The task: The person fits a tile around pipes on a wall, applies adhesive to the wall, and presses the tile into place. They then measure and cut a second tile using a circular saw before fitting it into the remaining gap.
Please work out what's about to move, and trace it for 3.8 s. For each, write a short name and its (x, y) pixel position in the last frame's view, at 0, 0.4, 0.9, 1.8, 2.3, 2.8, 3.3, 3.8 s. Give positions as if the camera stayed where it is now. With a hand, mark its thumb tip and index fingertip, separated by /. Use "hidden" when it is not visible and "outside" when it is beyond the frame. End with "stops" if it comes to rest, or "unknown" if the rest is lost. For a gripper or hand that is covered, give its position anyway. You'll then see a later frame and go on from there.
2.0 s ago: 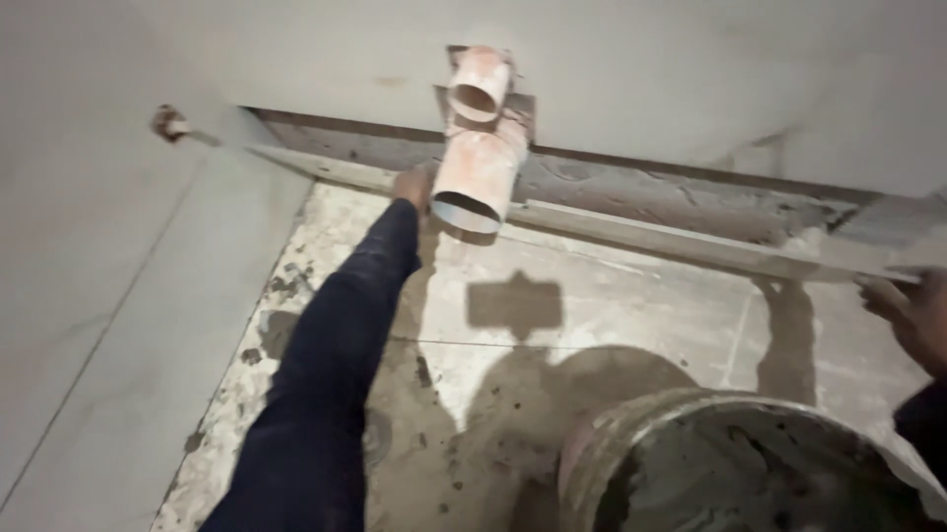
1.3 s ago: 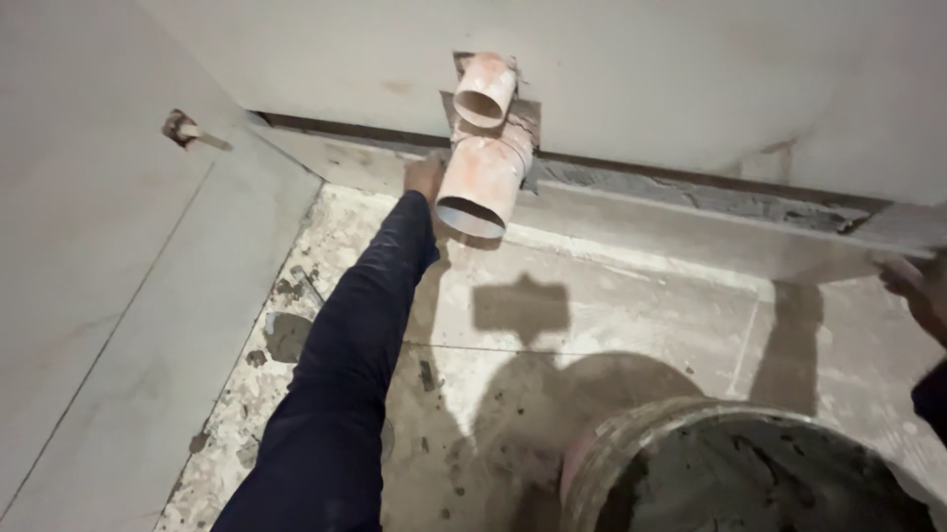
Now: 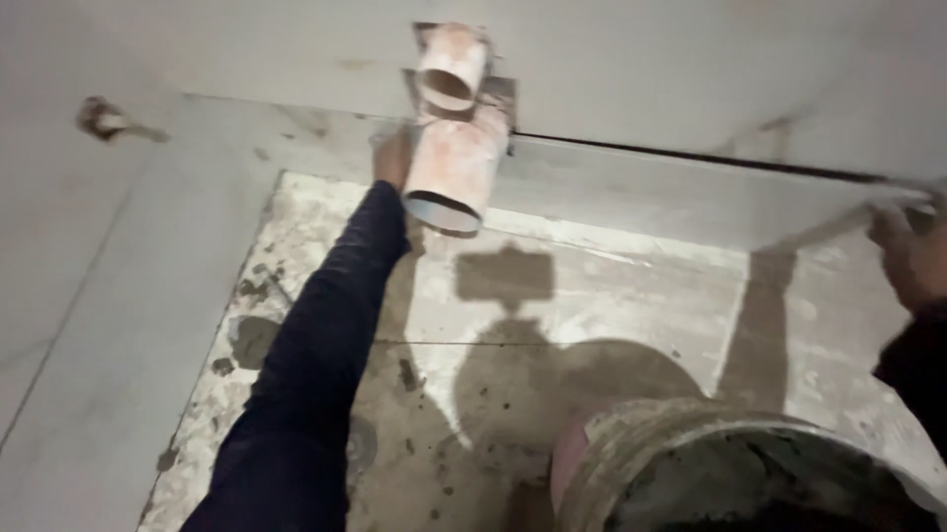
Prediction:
long white notched tile: (545, 177) (553, 180) (512, 177) (533, 197) (498, 194) (500, 183) (516, 194) (520, 190)
left hand: (424, 141)/(420, 139) (417, 146)/(411, 130) (430, 157)/(428, 135) (395, 149)/(422, 145) (406, 156)/(433, 157) (375, 149)/(412, 158) (366, 155)/(391, 155) (375, 153)/(378, 148)
right hand: (895, 212)/(912, 206) (886, 210)/(908, 198) (872, 214)/(888, 204) (898, 207)/(882, 215) (873, 206)/(867, 202) (872, 196)/(855, 208) (871, 212)/(862, 216) (873, 226)/(884, 208)

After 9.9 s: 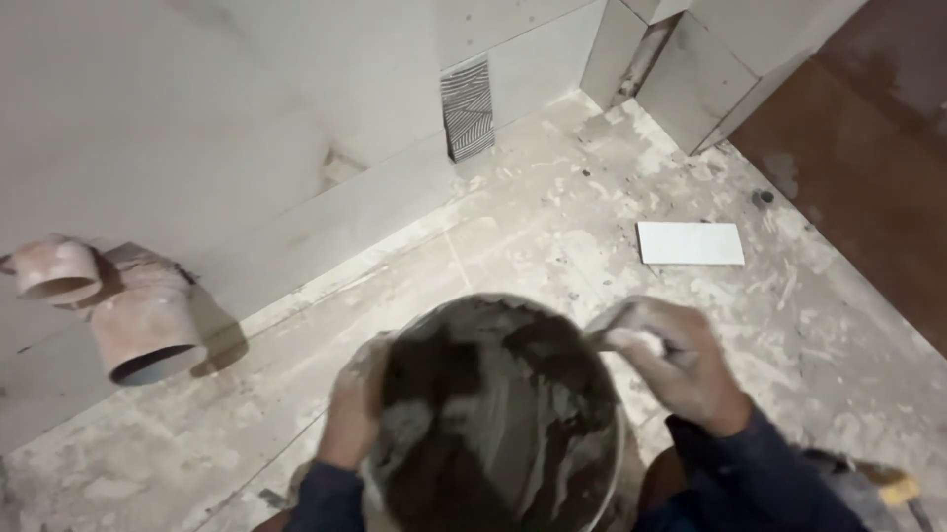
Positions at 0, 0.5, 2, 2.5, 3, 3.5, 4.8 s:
left hand: (376, 374)/(385, 347) (349, 367)/(350, 369) (354, 369)/(345, 380) (359, 379)/(353, 387) (372, 379)/(366, 387) (372, 374)/(362, 385) (373, 383)/(369, 399)
right hand: (608, 338)/(607, 348) (528, 293)/(511, 294) (474, 305)/(466, 304) (473, 314)/(471, 320) (467, 315)/(468, 320) (472, 314)/(467, 319) (476, 316)/(473, 318)

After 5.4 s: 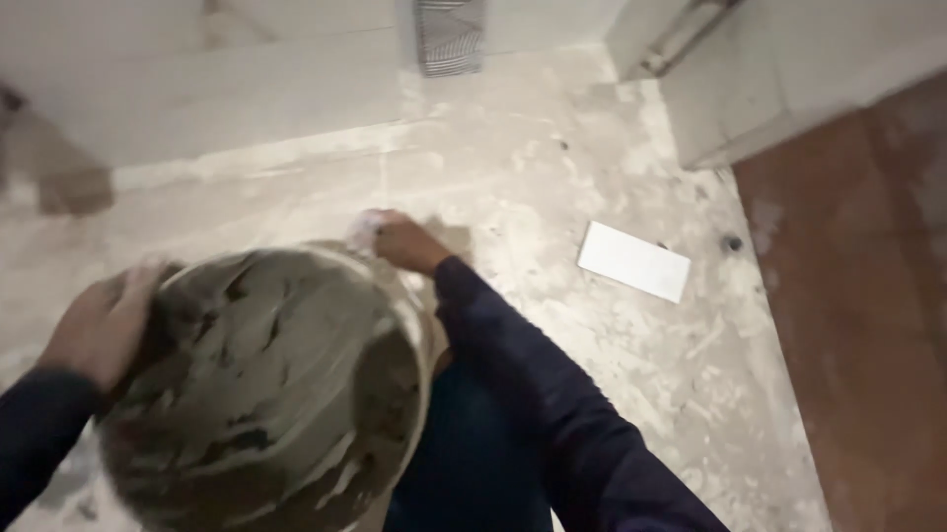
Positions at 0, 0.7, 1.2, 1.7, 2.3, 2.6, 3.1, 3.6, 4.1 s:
long white notched tile: (104, 118) (104, 118) (104, 118) (104, 118) (98, 139) (103, 133) (173, 129) (146, 141) (179, 161)
left hand: (150, 265)/(167, 268) (146, 291)/(148, 285) (176, 278)/(190, 293) (175, 271)/(199, 256) (163, 264)/(194, 254) (179, 305)/(186, 290) (139, 273)/(163, 251) outside outside
right hand: (362, 244)/(354, 239) (360, 230)/(361, 235) (397, 166)/(393, 165) (398, 74)/(405, 44) (385, 84)/(393, 40) (383, 78)/(398, 58) (415, 83)/(419, 82) (397, 99)/(413, 89) (435, 134)/(430, 125)

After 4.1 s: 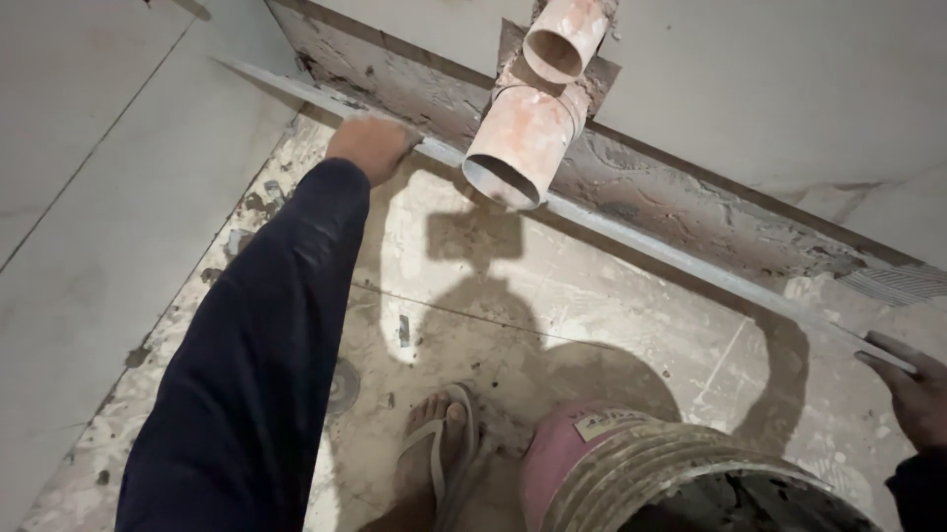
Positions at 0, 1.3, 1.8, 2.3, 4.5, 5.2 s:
long white notched tile: (570, 216) (657, 360) (613, 390) (561, 425) (555, 391) (606, 410)
left hand: (400, 147)/(410, 143) (349, 312)/(366, 265) unknown

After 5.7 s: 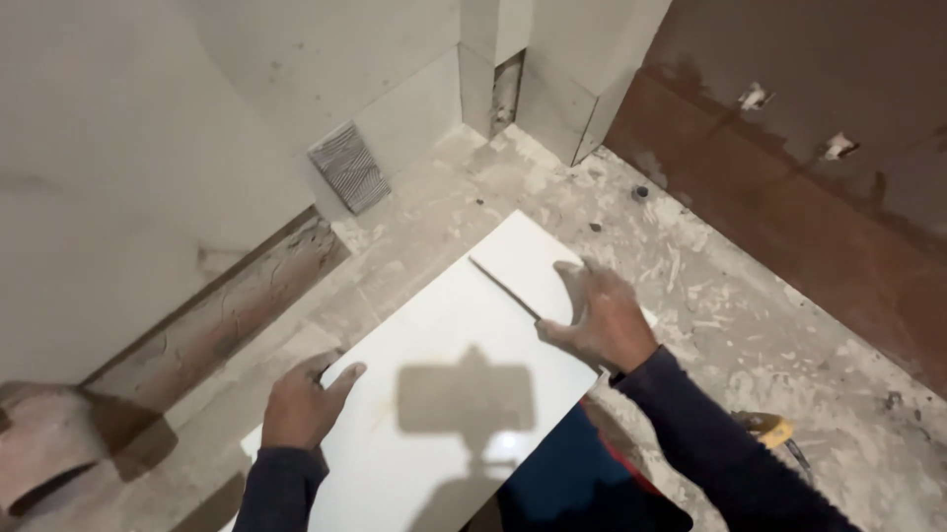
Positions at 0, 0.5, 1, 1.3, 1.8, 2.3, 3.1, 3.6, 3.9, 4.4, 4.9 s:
long white notched tile: (392, 451) (395, 440) (452, 437) (455, 431) (448, 437) (455, 422) (473, 388) (489, 386) (488, 386) (487, 393) (479, 393)
small white tile piece with ribbed back: (530, 310) (526, 316) (594, 305) (596, 298) (577, 301) (568, 298) (550, 302) (552, 301) (555, 299) (548, 306) (546, 305)
left hand: (362, 368)/(336, 357) (449, 293)/(440, 277) (525, 237)/(508, 236) (526, 238)/(509, 232) (514, 246)/(498, 233) stops
right hand: (542, 330)/(564, 262) (544, 342)/(569, 279) (648, 376)/(636, 356) (643, 372)/(647, 342) (636, 379)/(633, 360) (634, 383)/(626, 382) (617, 387)/(617, 369) (616, 386)/(614, 368) (618, 385)/(616, 367) (613, 392)/(611, 372) (615, 391)/(611, 373)

